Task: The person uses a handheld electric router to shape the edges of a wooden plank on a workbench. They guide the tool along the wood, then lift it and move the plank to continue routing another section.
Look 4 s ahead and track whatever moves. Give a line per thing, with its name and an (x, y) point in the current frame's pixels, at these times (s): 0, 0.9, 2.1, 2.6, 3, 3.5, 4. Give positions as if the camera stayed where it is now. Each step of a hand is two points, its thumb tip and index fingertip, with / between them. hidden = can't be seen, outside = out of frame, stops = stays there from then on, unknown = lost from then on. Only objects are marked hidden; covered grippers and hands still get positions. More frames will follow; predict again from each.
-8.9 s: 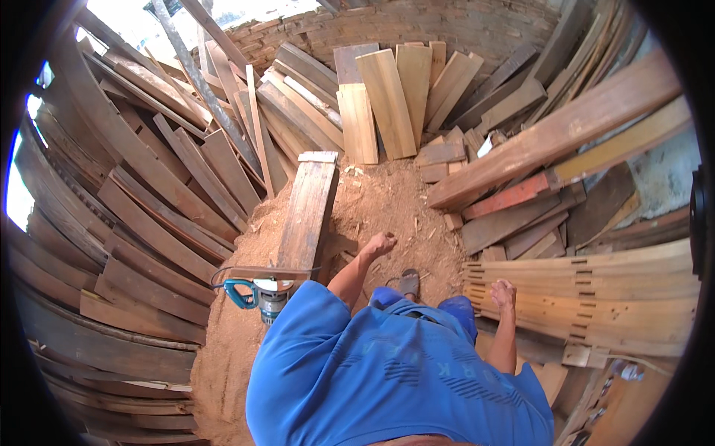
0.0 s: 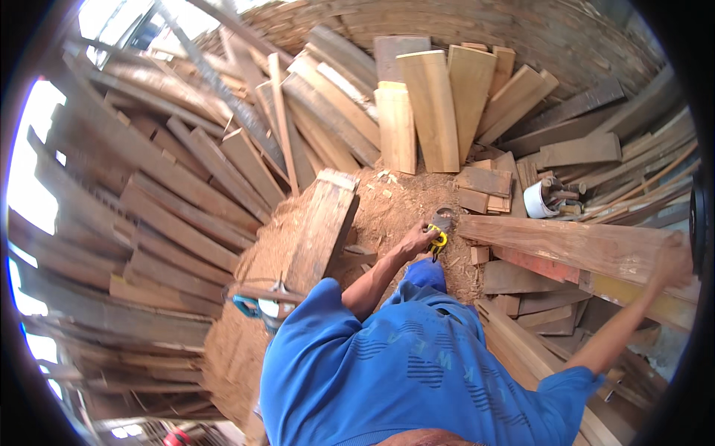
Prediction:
yellow tape measure: (437, 236) (316, 339) (279, 352) stops
left hand: (439, 232)/(434, 230) (322, 326)/(330, 322) (355, 329)/(360, 332) (336, 271)/(333, 268) (353, 226)/(338, 222) (369, 214)/(349, 216) (372, 224)/(349, 223)
right hand: (684, 235)/(691, 238) (430, 263)/(431, 266) (429, 273)/(434, 274) (414, 244)/(420, 246) (435, 212)/(440, 215) (449, 115)/(455, 105) (436, 69)/(436, 50)

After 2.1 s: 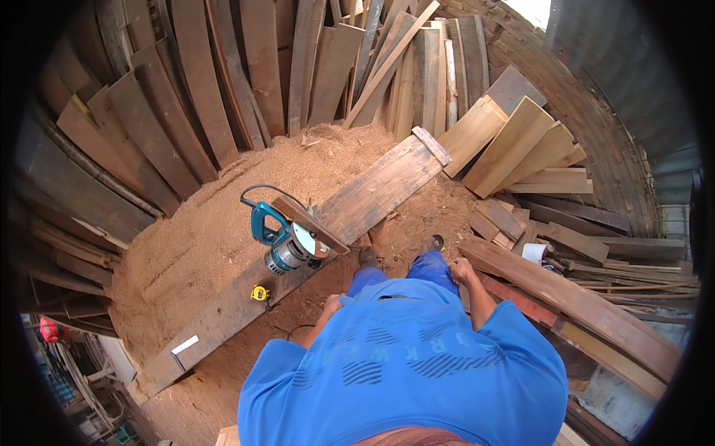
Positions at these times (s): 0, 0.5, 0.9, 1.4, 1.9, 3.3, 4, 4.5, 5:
wide pale wooden plank with grooved end: (508, 146) (508, 146) (508, 146) (508, 146) (507, 139) (478, 203) (437, 244) (435, 262) (437, 249)
left hand: (345, 293)/(346, 298) (370, 225)/(361, 220) (406, 190)/(386, 177) (426, 188)/(400, 179) (423, 198)/(396, 185) (435, 203)/(420, 200) (414, 248)/(416, 252) (439, 267)/(436, 252) (416, 283)/(416, 253)
right hand: (449, 267)/(451, 270) (450, 236)/(450, 240) (474, 219)/(474, 223) (521, 156)/(525, 152) (532, 120)/(539, 107) (493, 221)/(493, 216) (434, 280)/(439, 260) (449, 273)/(453, 277) (450, 256)/(439, 264)

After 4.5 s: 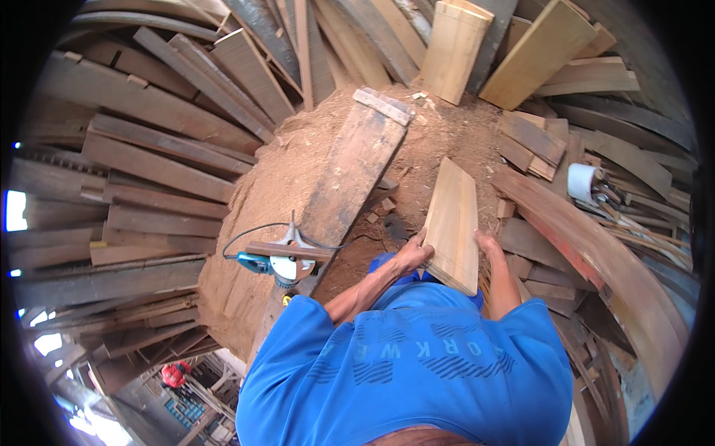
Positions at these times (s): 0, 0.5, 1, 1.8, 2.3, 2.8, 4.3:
teal electric router: (284, 265) (284, 265) (284, 265) (284, 265) (284, 265) (284, 265) (296, 285)
wide pale wooden plank with grooved end: (452, 224) (439, 221) (387, 238) (317, 242) (287, 219) (268, 240) (271, 235)
left hand: (432, 253)/(436, 228) (391, 290)/(394, 252) (327, 325)/(324, 290) (269, 346)/(287, 307) (229, 333)/(249, 308) (220, 318)/(239, 295) (227, 287)/(244, 273)
right hand: (476, 230)/(484, 230) (460, 222)/(455, 228) (409, 252)/(410, 243) (346, 247)/(335, 235) (346, 229)/(335, 240) (345, 257)/(345, 256) (269, 279)/(270, 271)

